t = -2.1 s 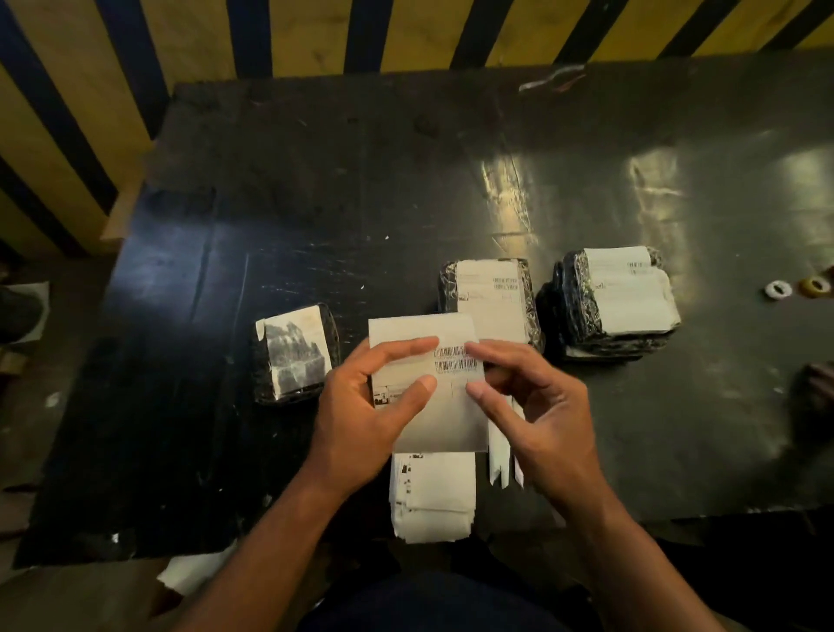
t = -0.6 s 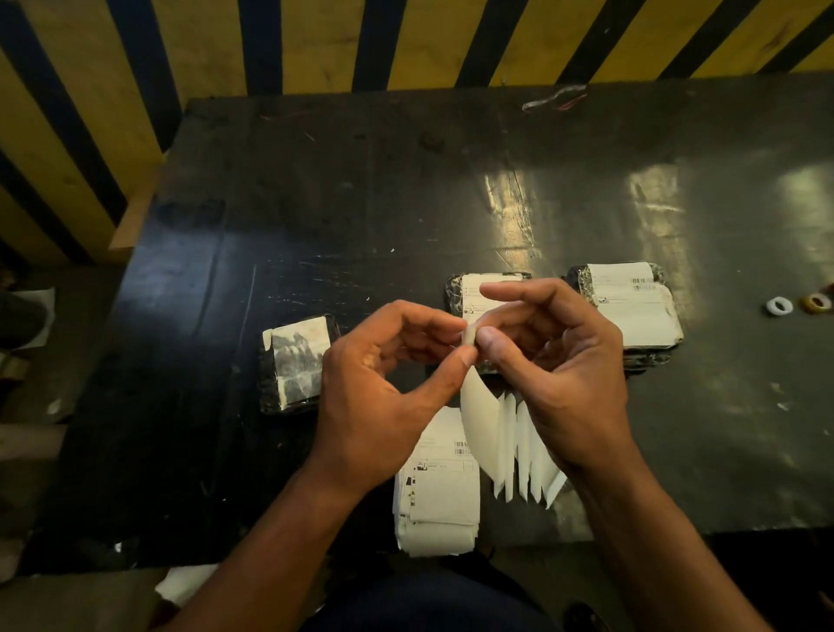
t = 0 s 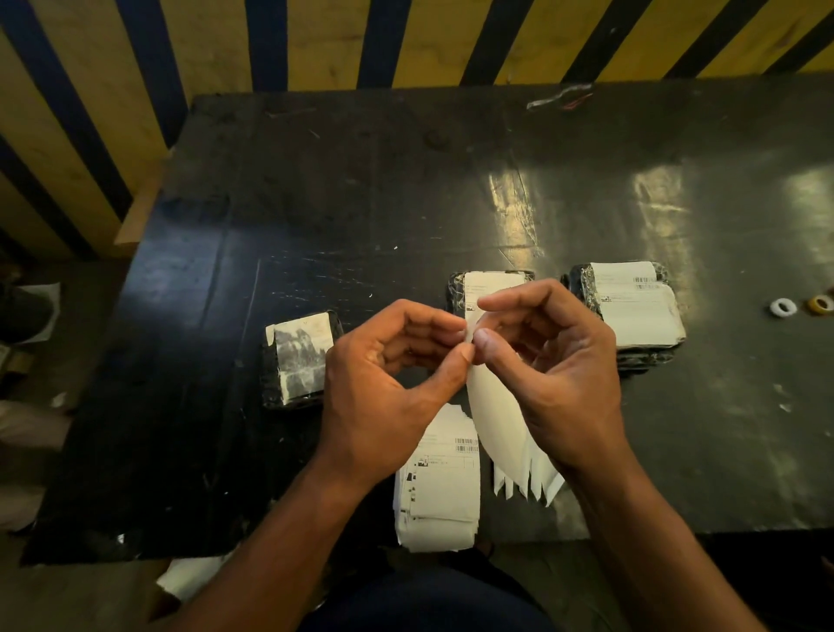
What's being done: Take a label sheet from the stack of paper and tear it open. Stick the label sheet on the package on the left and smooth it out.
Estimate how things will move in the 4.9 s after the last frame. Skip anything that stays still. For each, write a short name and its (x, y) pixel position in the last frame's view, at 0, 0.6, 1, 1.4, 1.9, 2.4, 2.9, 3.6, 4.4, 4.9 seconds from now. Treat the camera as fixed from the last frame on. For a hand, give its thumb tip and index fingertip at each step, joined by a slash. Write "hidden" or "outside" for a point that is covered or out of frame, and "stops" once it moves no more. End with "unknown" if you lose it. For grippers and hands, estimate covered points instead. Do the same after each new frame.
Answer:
white barcode label sheet: (495, 401) (475, 376) (445, 325) (435, 322) (404, 349) (404, 397) (439, 406) (415, 379) (382, 384) (315, 379)
translucent label backing paper: hidden hidden (478, 350) (475, 330) (514, 362) (566, 422) (551, 436) (555, 428) stops
left hand: (471, 348)/(461, 321) (431, 328)/(447, 313) (438, 342)/(422, 313) (439, 348)/(409, 313) (373, 357)/(351, 327) (395, 393)/(383, 360) (429, 395)/(418, 356) (418, 367)/(397, 339) (360, 405)/(350, 366) (294, 401)/(286, 366)
right hand: (475, 335)/(485, 312) (467, 334)/(469, 318) (471, 332)/(473, 306) (470, 345)/(491, 306) (550, 365)/(570, 334) (565, 421)/(570, 394) (534, 443)/(535, 417) (435, 418)/(418, 389) (410, 397)/(412, 365) (340, 380)/(342, 356)

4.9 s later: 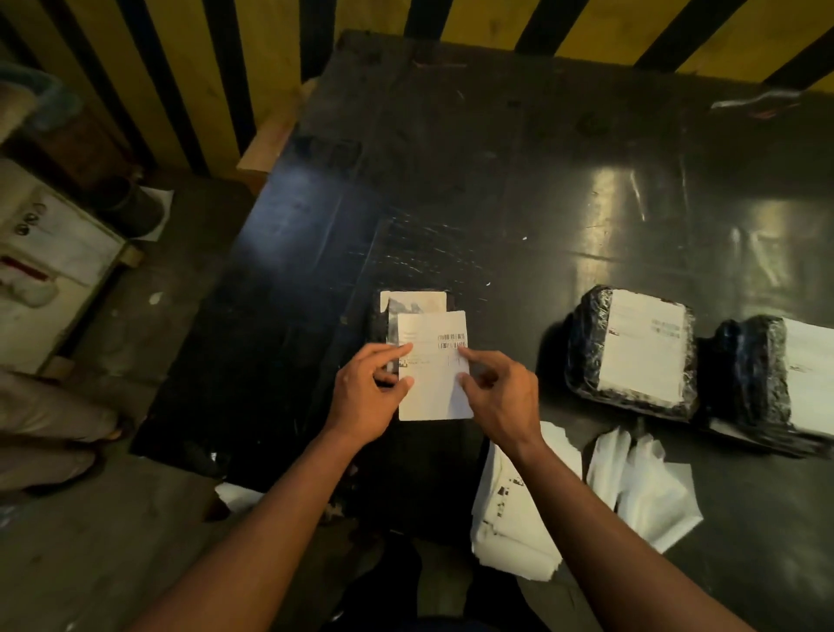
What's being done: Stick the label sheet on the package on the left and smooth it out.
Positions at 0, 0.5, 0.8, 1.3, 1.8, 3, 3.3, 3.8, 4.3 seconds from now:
white barcode label sheet: (434, 365) (417, 329) stops
left hand: (409, 381)/(407, 342) (394, 343)/(394, 308) (396, 343)/(395, 308) (398, 344)/(394, 310) (391, 346)/(401, 316) (389, 345)/(401, 314) (389, 345)/(402, 312) (389, 344)/(402, 312) (389, 356)/(400, 313)
right hand: (460, 373)/(466, 348) (434, 339)/(444, 314) (433, 339)/(443, 314) (433, 337)/(439, 315) (434, 346)/(422, 310) (422, 359)/(412, 327) (440, 363)/(441, 332) (444, 395)/(443, 356) (432, 390)/(430, 353)

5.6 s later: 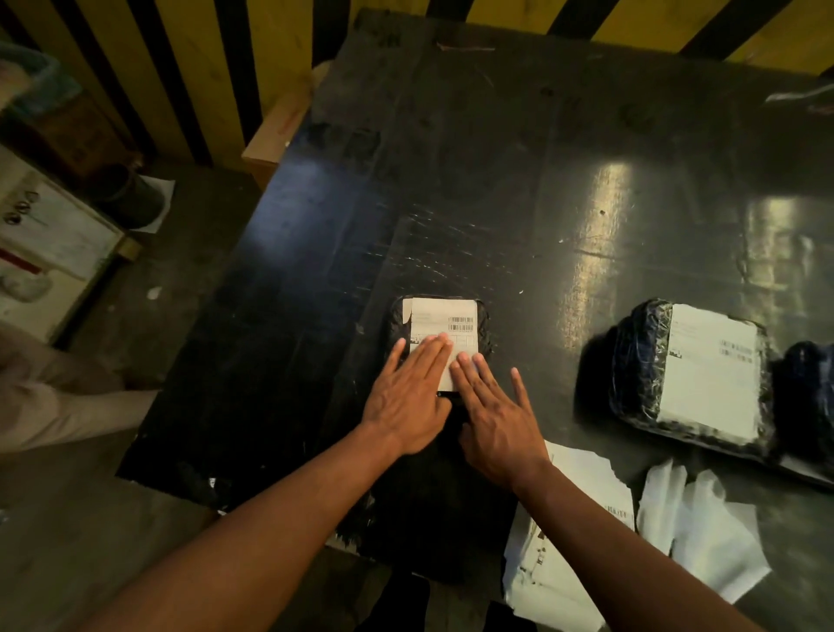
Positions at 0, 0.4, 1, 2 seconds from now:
white barcode label sheet: (443, 343) (445, 344) (444, 345) (593, 375)
small black plastic-wrapped package: (439, 347) (439, 347) (439, 347) (577, 376)
left hand: (446, 393)/(449, 336) (438, 365)/(433, 318) (422, 370)/(414, 314) (566, 402)/(547, 329)
right hand: (465, 424)/(458, 360) (463, 424)/(459, 360) (461, 390)/(463, 352) (610, 399)/(627, 350)

